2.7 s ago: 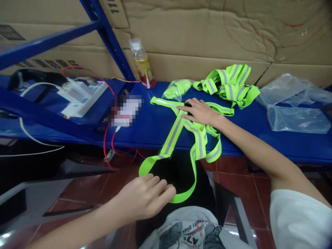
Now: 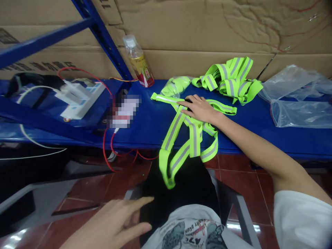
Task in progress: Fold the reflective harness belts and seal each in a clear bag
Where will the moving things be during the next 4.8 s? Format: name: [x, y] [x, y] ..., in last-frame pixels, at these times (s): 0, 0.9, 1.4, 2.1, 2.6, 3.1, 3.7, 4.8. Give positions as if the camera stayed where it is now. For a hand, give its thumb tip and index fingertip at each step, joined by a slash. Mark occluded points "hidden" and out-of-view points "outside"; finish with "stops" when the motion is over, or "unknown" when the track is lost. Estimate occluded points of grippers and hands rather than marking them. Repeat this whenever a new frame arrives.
neon yellow reflective harness belt: [189, 128] [192, 121] [192, 120] [190, 119] [191, 116] [190, 110] [191, 96] [191, 116]
left hand: [138, 207]/[146, 192] [193, 115]/[187, 101] [194, 114]/[187, 97] [185, 97]/[180, 95] [169, 101]/[160, 100] [157, 80]/[150, 81] [155, 67]/[148, 68] [193, 99]/[180, 86]
right hand: [181, 111]/[177, 103] [207, 113]/[200, 100] [207, 109]/[206, 99] [208, 100]/[216, 100] [217, 94]/[222, 94] [226, 79]/[231, 68] [241, 54]/[245, 67] [214, 71]/[215, 85]

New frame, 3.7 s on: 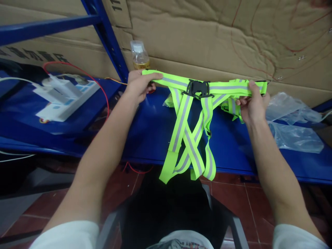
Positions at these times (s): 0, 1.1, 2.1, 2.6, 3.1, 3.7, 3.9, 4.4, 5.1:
neon yellow reflective harness belt: [196, 111] [196, 132] [195, 134] [195, 136] [193, 136] [195, 132] [195, 131] [197, 134] [195, 131]
left hand: [163, 77]/[156, 77] [201, 116]/[189, 101] [191, 125]/[196, 114] [191, 125]/[195, 123] [193, 114]/[193, 121] [192, 112]/[186, 112] [188, 113]/[182, 113] [189, 115]/[186, 113] [192, 110]/[197, 108]
right hand: [249, 80]/[251, 92] [225, 92]/[223, 105] [199, 122]/[203, 119] [201, 120]/[202, 114] [197, 120]/[203, 121] [192, 123]/[196, 113] [192, 123]/[197, 113] [197, 121]/[205, 121] [200, 118]/[216, 115]

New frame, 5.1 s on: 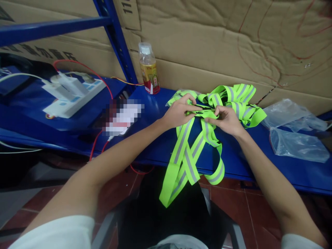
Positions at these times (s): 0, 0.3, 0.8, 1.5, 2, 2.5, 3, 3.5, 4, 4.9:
neon yellow reflective harness belt: [198, 133] [199, 130] [200, 129] [200, 129] [199, 133] [197, 134] [192, 138] [191, 135] [194, 125] [200, 124]
left hand: [196, 113]/[201, 111] [200, 116]/[202, 109] [198, 116]/[201, 98] [198, 113]/[201, 107] [189, 118]/[196, 119] [190, 124]/[195, 107] [187, 118]/[192, 120] [186, 129]/[190, 112] [192, 121]/[188, 111] [191, 123]/[189, 111]
right hand: [204, 121]/[219, 119] [206, 117]/[216, 118] [206, 118]/[207, 102] [205, 117]/[205, 103] [205, 119]/[201, 116] [200, 126]/[202, 113] [205, 122]/[202, 111] [198, 131]/[201, 120] [198, 124]/[202, 109] [204, 130]/[206, 120]

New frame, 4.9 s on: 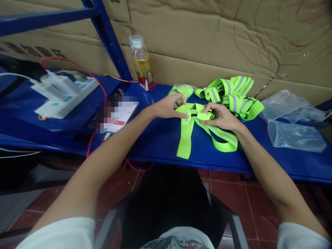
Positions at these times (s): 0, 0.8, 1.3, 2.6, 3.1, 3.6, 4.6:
neon yellow reflective harness belt: [197, 119] [197, 115] [197, 117] [197, 120] [195, 112] [199, 117] [196, 115]
left hand: [188, 118]/[185, 106] [189, 118]/[187, 108] [191, 118]/[191, 104] [190, 127]/[186, 119] [188, 119]/[189, 105] [192, 123]/[191, 113] [189, 124]/[199, 98]
right hand: [201, 125]/[202, 115] [206, 128]/[208, 121] [196, 122]/[202, 133] [199, 121]/[200, 115] [198, 119]/[201, 106] [202, 119]/[202, 110] [198, 124]/[198, 103]

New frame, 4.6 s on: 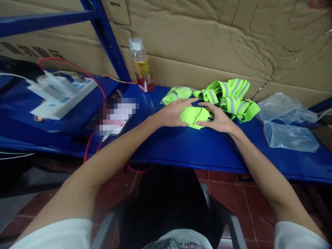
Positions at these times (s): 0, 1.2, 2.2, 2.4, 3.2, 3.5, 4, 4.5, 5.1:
neon yellow reflective harness belt: [195, 116] [196, 120] [198, 116] [197, 114] [190, 106] [193, 104] [195, 105] [192, 103] [192, 105]
clear plastic zip bag: [273, 106] [273, 106] [294, 77] [235, 77] [220, 87] [223, 93] [226, 94] [224, 93] [224, 89]
left hand: [188, 125]/[197, 100] [197, 125]/[197, 117] [197, 120]/[194, 114] [198, 117]/[193, 114] [192, 107]/[186, 104] [193, 111]/[190, 104] [194, 111]/[194, 106] [194, 108]/[189, 101] [194, 112]/[196, 91]

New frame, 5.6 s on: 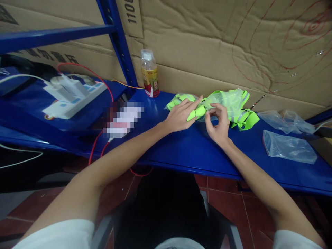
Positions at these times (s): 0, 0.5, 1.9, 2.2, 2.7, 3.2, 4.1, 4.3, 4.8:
neon yellow reflective harness belt: [197, 111] [197, 107] [206, 106] [204, 104] [207, 104] [207, 107] [201, 109] [201, 110] [203, 111]
clear plastic zip bag: [224, 102] [216, 95] [221, 100] [214, 100] [210, 101] [208, 103] [201, 107] [201, 108] [204, 111]
left hand: [196, 117]/[201, 97] [196, 112]/[195, 103] [203, 117]/[194, 104] [200, 110]/[192, 99] [204, 115]/[192, 111] [203, 123]/[203, 105] [200, 116]/[199, 100] [195, 115]/[201, 103] [204, 105]/[204, 101]
right hand: [207, 114]/[209, 105] [201, 117]/[202, 116] [210, 104]/[207, 100] [208, 105]/[201, 107] [202, 109]/[201, 108] [202, 115]/[201, 109] [200, 115]/[207, 112] [196, 118]/[204, 112] [198, 125]/[209, 103]

